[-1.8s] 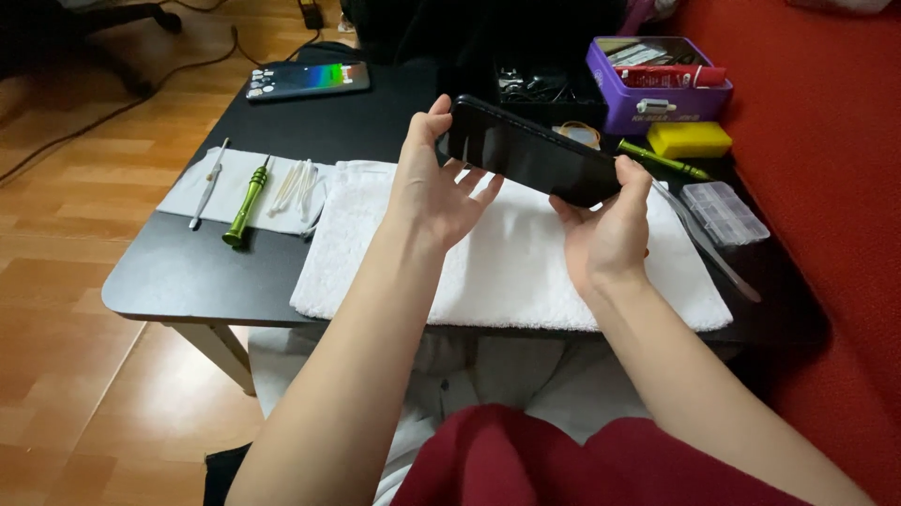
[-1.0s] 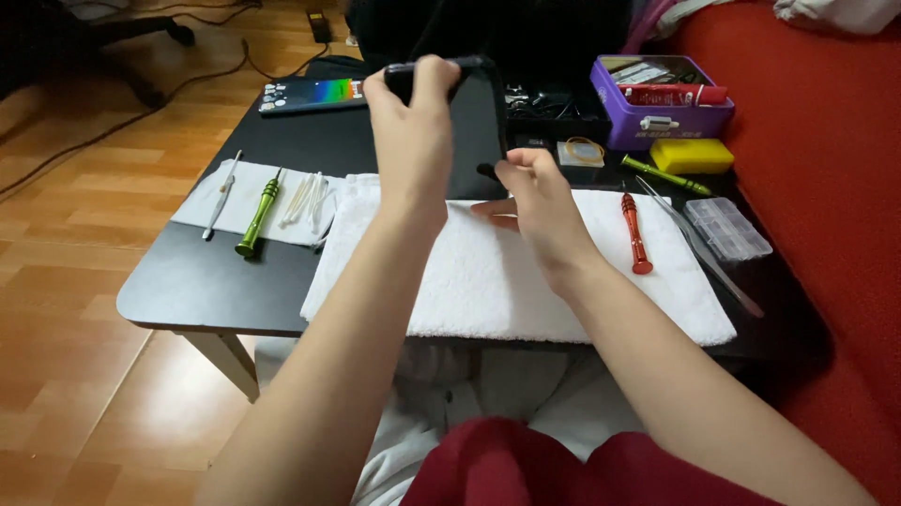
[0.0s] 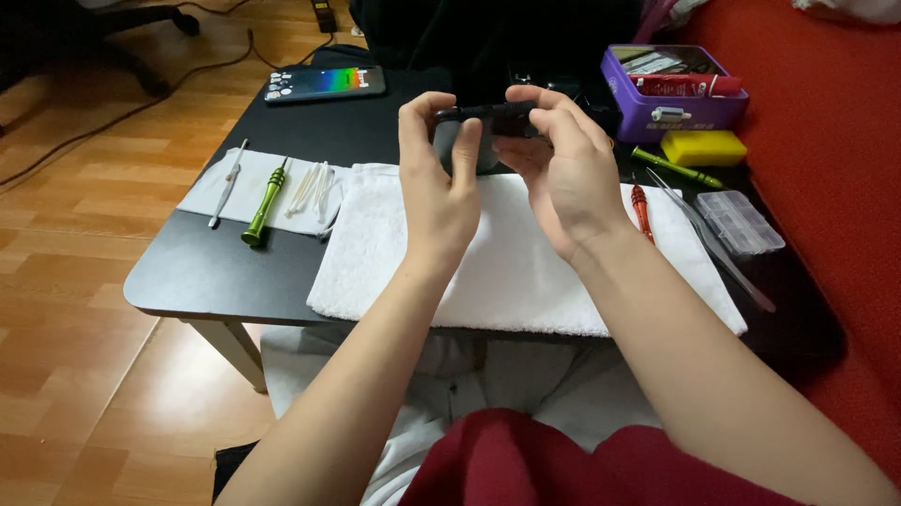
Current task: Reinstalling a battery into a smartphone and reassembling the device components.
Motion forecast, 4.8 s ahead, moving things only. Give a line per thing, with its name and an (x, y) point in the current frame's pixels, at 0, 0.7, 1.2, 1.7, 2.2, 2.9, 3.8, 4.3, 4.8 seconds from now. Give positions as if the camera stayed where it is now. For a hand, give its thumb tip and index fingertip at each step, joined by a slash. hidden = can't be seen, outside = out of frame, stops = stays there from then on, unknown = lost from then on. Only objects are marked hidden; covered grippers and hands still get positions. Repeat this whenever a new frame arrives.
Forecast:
black smartphone: (483, 129) (493, 143) (481, 151) (476, 155) (472, 128) (483, 123) (476, 111) (482, 93) (481, 93)
left hand: (467, 122)/(453, 104) (473, 136)/(465, 116) (501, 146)/(455, 105) (503, 156)/(440, 108) (500, 124)/(437, 75) (510, 120)/(463, 52) (503, 103)/(448, 70) (509, 72)/(463, 62) (506, 72)/(463, 63)
right hand: (538, 117)/(512, 98) (532, 133)/(512, 119) (531, 142)/(512, 124) (519, 152)/(499, 127) (522, 130)/(498, 100) (541, 116)/(506, 103) (539, 104)/(501, 98) (535, 77)/(515, 75) (538, 66)/(514, 62)

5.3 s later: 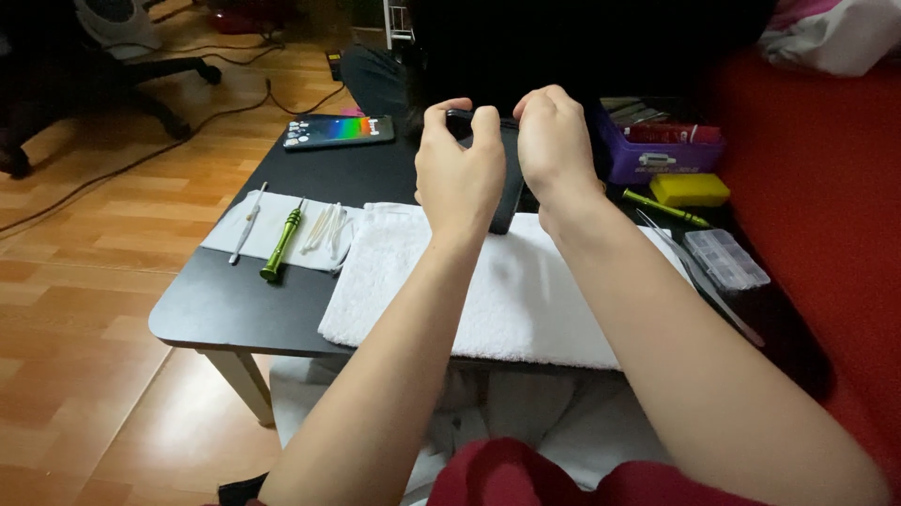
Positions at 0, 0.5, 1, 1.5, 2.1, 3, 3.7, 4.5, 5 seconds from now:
black smartphone: (508, 169) (492, 169) (487, 167) (498, 171) (488, 166) (548, 154) (520, 195) stops
left hand: (483, 121)/(466, 109) (460, 107)/(480, 120) (451, 106)/(463, 88) (481, 91)/(451, 133) (456, 103)/(481, 96) (519, 112)/(527, 87) (619, 121)/(650, 119) (618, 131)/(651, 120) (613, 137)/(645, 118)
right hand: (536, 115)/(511, 110) (539, 122)/(514, 116) (543, 121)/(516, 114) (517, 217)/(528, 184) (535, 122)/(514, 122) (595, 145)/(576, 114) (634, 159)/(639, 149) (630, 142)/(632, 138) (622, 135)/(623, 138)

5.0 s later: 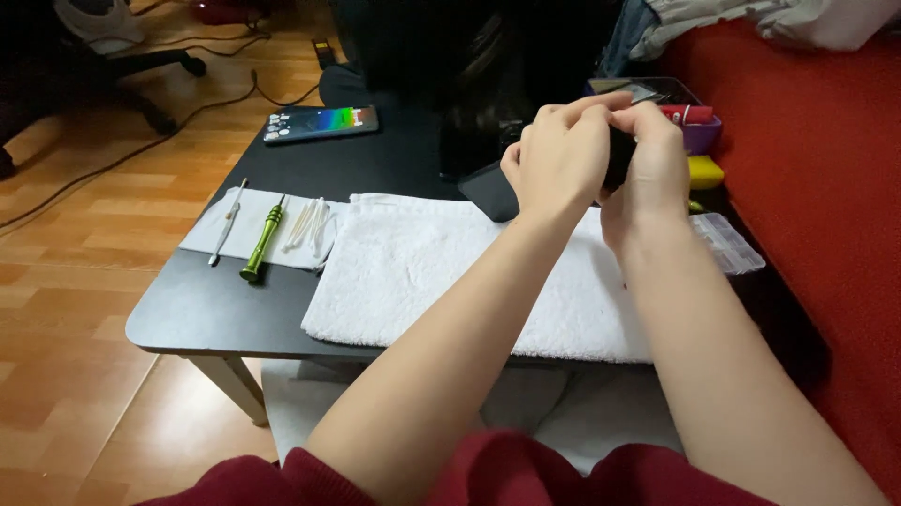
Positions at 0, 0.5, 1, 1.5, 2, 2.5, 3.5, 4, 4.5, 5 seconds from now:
black smartphone: (501, 187) (564, 179) (526, 197) (526, 197) (527, 199) (527, 199) (522, 197) (526, 197) (517, 184) (518, 187)
left hand: (600, 121)/(635, 100) (463, 185)/(454, 174) (453, 189)/(444, 166) (445, 183)/(438, 162) (437, 194)/(431, 170) (434, 195)/(435, 171) (440, 192)/(439, 168) (464, 158)/(452, 169) (437, 165)/(438, 186) (443, 168)/(442, 186)
right hand: (610, 118)/(612, 121) (646, 134)/(647, 146) (598, 171)/(599, 167) (608, 187)/(585, 161) (618, 186)/(589, 170) (616, 184)/(593, 174) (604, 199)/(588, 163) (605, 187)/(592, 168) (601, 166)/(580, 138) (600, 168)/(582, 155)

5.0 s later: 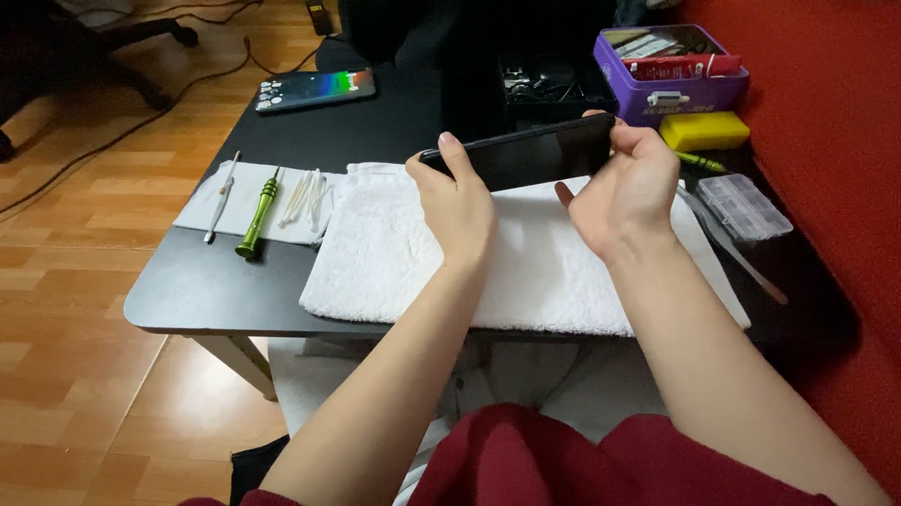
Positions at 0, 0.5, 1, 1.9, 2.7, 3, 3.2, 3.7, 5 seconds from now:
black smartphone: (524, 155) (525, 158) (526, 162) (525, 160) (528, 166) (529, 168) (530, 168) (531, 172) (532, 177)
right hand: (613, 131)/(594, 117) (616, 125)/(597, 117) (612, 139)/(595, 133) (621, 136)/(599, 115) (623, 139)/(609, 133) (619, 142)/(610, 138) (619, 145)/(605, 141) (620, 153)/(607, 151) (619, 162)/(608, 155)

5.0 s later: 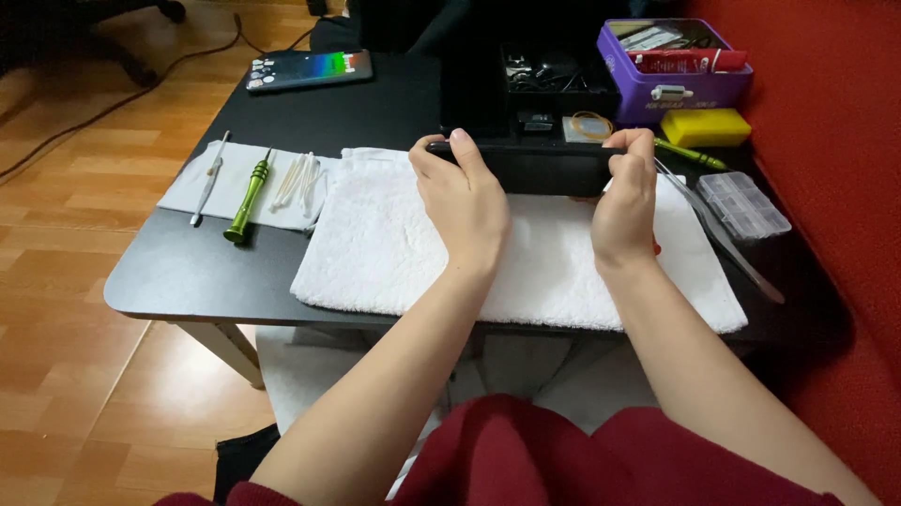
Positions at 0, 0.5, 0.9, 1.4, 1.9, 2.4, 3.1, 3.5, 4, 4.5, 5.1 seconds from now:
black smartphone: (534, 169) (533, 169) (534, 167) (537, 170) (539, 169) (539, 165) (537, 161) (573, 140) (551, 134) (543, 130) (495, 161)
left hand: (451, 135)/(440, 140) (454, 135)/(443, 138) (456, 134)/(442, 135) (459, 137)/(450, 140) (483, 155)/(459, 136) (489, 147)/(448, 129) (448, 175)/(460, 145) (497, 147)/(517, 104) (491, 142)/(507, 86) (539, 130)/(486, 33) (507, 130)/(549, 107)
right hand: (622, 156)/(610, 149) (622, 160)/(613, 153) (615, 162)/(616, 154) (602, 160)/(620, 153) (601, 160)/(631, 150) (597, 151)/(622, 138) (597, 146)/(608, 141) (656, 138)/(661, 126) (605, 129)/(586, 136) (547, 157)/(531, 183) (537, 126)/(555, 59)

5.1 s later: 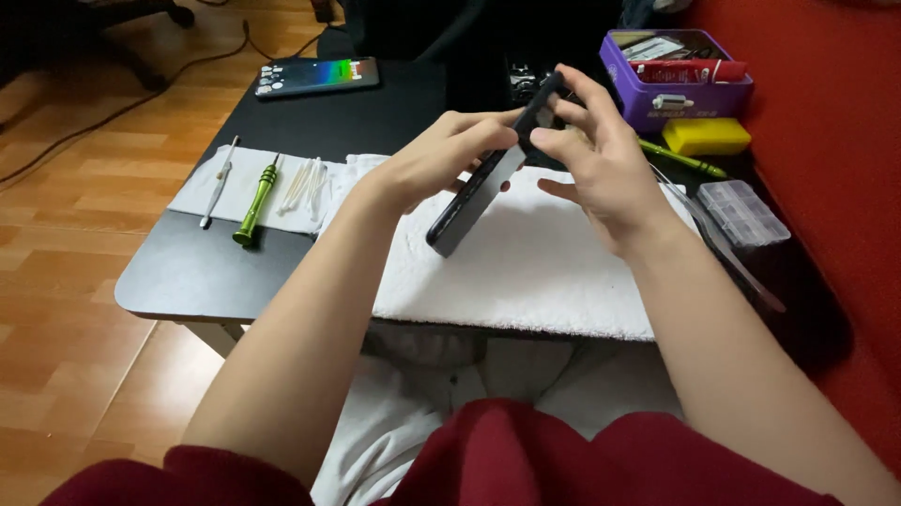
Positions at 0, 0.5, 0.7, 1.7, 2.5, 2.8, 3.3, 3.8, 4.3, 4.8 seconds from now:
black smartphone: (497, 166) (501, 174) (499, 176) (507, 149) (544, 128) (542, 129) (540, 127) (538, 121) (531, 121) (530, 124)
left hand: (509, 136)/(550, 114) (544, 155)/(574, 135) (544, 158)/(569, 121) (512, 177)/(558, 95) (536, 127)/(562, 91) (533, 124)/(559, 89) (526, 113)/(559, 92) (520, 106)/(557, 91) (517, 103)/(553, 95) (520, 104)/(550, 126)
right hand: (539, 132)/(556, 67) (570, 120)/(562, 103) (572, 120)/(563, 99) (568, 117)/(562, 70) (566, 111)/(571, 72) (565, 110)/(570, 74) (559, 108)/(569, 88) (561, 109)/(566, 93) (534, 108)/(560, 80) (548, 109)/(544, 93)

